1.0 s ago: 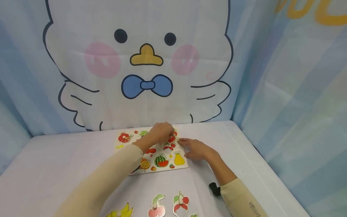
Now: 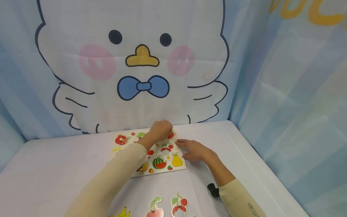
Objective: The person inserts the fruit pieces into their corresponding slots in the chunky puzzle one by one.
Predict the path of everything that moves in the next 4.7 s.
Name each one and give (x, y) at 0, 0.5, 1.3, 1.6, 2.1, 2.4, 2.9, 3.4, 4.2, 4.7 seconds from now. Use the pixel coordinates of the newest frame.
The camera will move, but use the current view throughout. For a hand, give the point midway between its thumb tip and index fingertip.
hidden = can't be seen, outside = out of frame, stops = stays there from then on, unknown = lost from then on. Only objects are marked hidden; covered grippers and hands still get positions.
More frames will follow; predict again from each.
left hand: (171, 133) (172, 133) (173, 135) (172, 137) (169, 146) (164, 151) (152, 163) (137, 184) (123, 214) outside

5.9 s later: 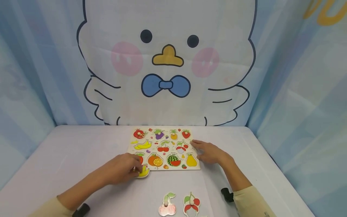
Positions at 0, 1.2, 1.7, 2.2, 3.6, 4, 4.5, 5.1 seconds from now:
banana puzzle piece: (141, 172) (144, 145) stops
left hand: (142, 175) (146, 147) (147, 146) (148, 146) (147, 153) (150, 161) (157, 170) (167, 193)

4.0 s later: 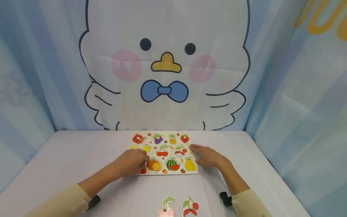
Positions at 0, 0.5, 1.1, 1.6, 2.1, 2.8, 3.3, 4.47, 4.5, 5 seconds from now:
cherry puzzle piece: (166, 210) (166, 210) (166, 210) (167, 210) (167, 210) (166, 206) (165, 194) (160, 172) (160, 171) (160, 163)
left hand: (149, 165) (156, 174) (166, 197) (170, 211) (169, 212) (169, 205) (168, 194) (163, 170) (163, 170) (163, 162)

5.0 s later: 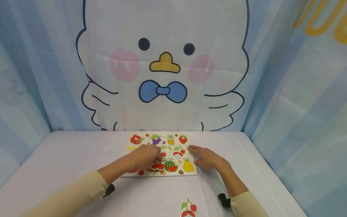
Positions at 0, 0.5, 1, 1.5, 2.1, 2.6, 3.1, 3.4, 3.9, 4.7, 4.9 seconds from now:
cherry puzzle piece: (158, 164) (159, 158) (160, 153) stops
left hand: (161, 163) (162, 156) (162, 152) (162, 151) (163, 152) (163, 152) (163, 153) (164, 155) (166, 162) (178, 183) (182, 190)

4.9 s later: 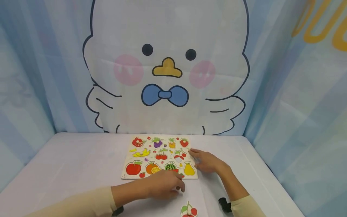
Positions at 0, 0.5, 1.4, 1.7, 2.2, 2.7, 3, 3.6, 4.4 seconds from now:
lychee puzzle piece: (189, 213) (189, 213) (190, 215) (188, 213) (186, 205) (184, 195) (182, 187) (179, 172) (179, 160)
left hand: (182, 192) (192, 207) (193, 212) (192, 210) (189, 202) (187, 192) (185, 184) (182, 170) (183, 157)

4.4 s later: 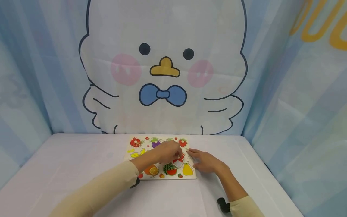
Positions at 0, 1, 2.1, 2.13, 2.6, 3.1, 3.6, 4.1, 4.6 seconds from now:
left hand: (181, 157) (182, 153) (182, 156) (182, 155) (182, 156) (178, 161) (174, 167) (168, 177) (158, 189)

